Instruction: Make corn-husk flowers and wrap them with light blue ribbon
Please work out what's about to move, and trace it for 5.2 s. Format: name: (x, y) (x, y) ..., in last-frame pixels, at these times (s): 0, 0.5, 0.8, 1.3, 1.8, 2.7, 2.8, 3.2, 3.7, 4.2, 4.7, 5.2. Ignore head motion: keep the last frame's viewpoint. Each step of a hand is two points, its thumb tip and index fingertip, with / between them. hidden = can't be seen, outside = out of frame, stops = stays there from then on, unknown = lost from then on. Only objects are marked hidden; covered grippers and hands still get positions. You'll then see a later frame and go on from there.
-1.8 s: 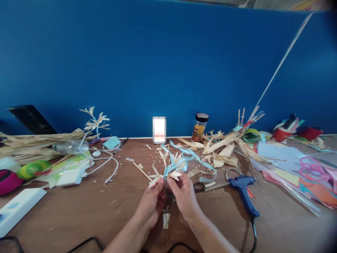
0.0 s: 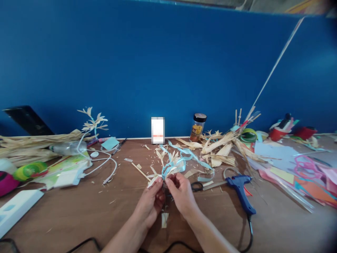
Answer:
corn-husk flower sprig: (163, 176) (163, 175) (163, 175) (164, 175) (163, 175) (164, 176) (164, 176) (164, 174) (164, 173) (164, 186) (167, 197) (170, 198)
light blue ribbon: (179, 161) (179, 160) (179, 160) (179, 160) (179, 160) (179, 160) (179, 160) (179, 160) (181, 160) (185, 165) (181, 168) (181, 167)
left hand: (163, 180)/(160, 181) (164, 181)/(162, 180) (164, 180)/(162, 180) (163, 180)/(162, 183) (164, 181)/(163, 180) (163, 181)/(161, 179) (163, 181)/(161, 179) (163, 181)/(161, 180) (164, 182)/(161, 182) (166, 193)/(166, 188) (170, 212)/(167, 213) unknown
right hand: (168, 178)/(167, 180) (168, 179)/(167, 180) (168, 180)/(167, 181) (166, 181)/(167, 181) (167, 181)/(167, 180) (166, 181)/(167, 181) (166, 181)/(167, 181) (172, 176)/(171, 177) (177, 177)/(176, 177) (168, 190)/(164, 190) (172, 204)/(171, 209) (173, 204)/(172, 209)

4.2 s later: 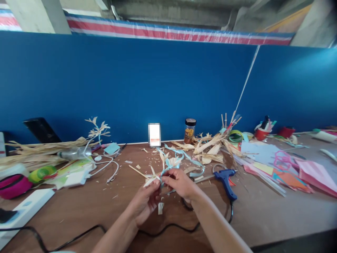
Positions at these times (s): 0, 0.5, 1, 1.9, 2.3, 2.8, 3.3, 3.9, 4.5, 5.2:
corn-husk flower sprig: (158, 176) (161, 185) (164, 186) (164, 189) (163, 189) (162, 190) (162, 188) (160, 184) (160, 180) (159, 181)
light blue ribbon: (175, 160) (172, 162) (172, 161) (168, 161) stops
left hand: (160, 182)/(161, 179) (163, 195)/(162, 197) unknown
right hand: (162, 178)/(159, 179) (165, 189)/(164, 194) (166, 190)/(166, 195) (167, 194)/(165, 199) (166, 193)/(165, 199) (166, 194)/(166, 201) (165, 192)/(165, 196) (163, 187)/(163, 191) (165, 189)/(162, 192) (163, 193)/(165, 196)

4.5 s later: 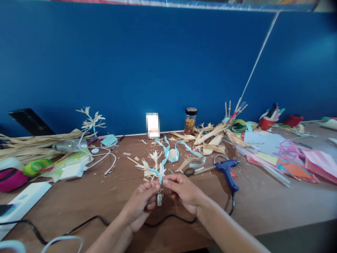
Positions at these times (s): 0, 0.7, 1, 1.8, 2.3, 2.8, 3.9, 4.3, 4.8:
corn-husk flower sprig: (157, 172) (157, 173) (157, 174) (159, 164) (160, 168) (162, 172) (153, 172) (154, 173) (153, 170)
left hand: (161, 184)/(161, 189) (160, 187)/(160, 193) (161, 186)/(157, 191) (159, 177)/(162, 181) (157, 181)/(154, 186) (162, 188)/(158, 192) (158, 184)/(156, 190) (159, 190)/(156, 197) (160, 186)/(158, 194)
right hand: (163, 182)/(160, 184) (161, 186)/(164, 188) (162, 185)/(164, 187) (160, 174)/(161, 173) (161, 175)/(158, 177) (162, 183)/(163, 187) (159, 177)/(157, 181) (161, 184)/(161, 187) (159, 181)/(162, 185)

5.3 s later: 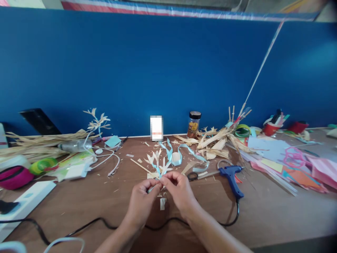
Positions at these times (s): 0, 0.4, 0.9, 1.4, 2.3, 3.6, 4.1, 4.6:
corn-husk flower sprig: (158, 169) (159, 172) (163, 175) (161, 180) (160, 167) (158, 171) stops
left hand: (162, 184)/(162, 188) (160, 187)/(159, 193) (164, 193)/(163, 198) (167, 192)/(164, 201) (160, 177)/(160, 181) (160, 181)/(157, 188) (160, 182)/(156, 189) (160, 181)/(160, 186)
right hand: (163, 178)/(162, 181) (165, 179)/(160, 182) (165, 185)/(160, 188) (162, 187)/(165, 190) (160, 170)/(161, 174) (158, 174)/(159, 178) stops

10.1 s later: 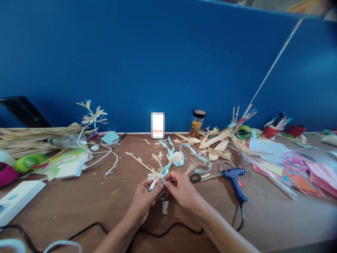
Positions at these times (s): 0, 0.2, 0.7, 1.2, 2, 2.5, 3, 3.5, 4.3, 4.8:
corn-husk flower sprig: (158, 175) (158, 174) (157, 173) (161, 167) (157, 166) (154, 165) stops
blue hot glue gun: (234, 179) (234, 179) (234, 179) (234, 179) (234, 179) (234, 179) (235, 177) (236, 176) (240, 173) (199, 189)
left hand: (164, 182)/(162, 186) (164, 182)/(162, 186) (163, 179)/(164, 184) (166, 171)/(167, 175) (160, 169)/(159, 175) (161, 171)/(160, 174) (160, 169)/(158, 169) stops
right hand: (164, 183)/(163, 183) (164, 183)/(163, 181) (166, 183)/(162, 179) (166, 174)/(165, 171) (162, 176)/(162, 176) (182, 167)/(178, 165) (233, 182)/(238, 181) (240, 188)/(241, 183) (251, 188)/(244, 178) (212, 201)/(203, 190)

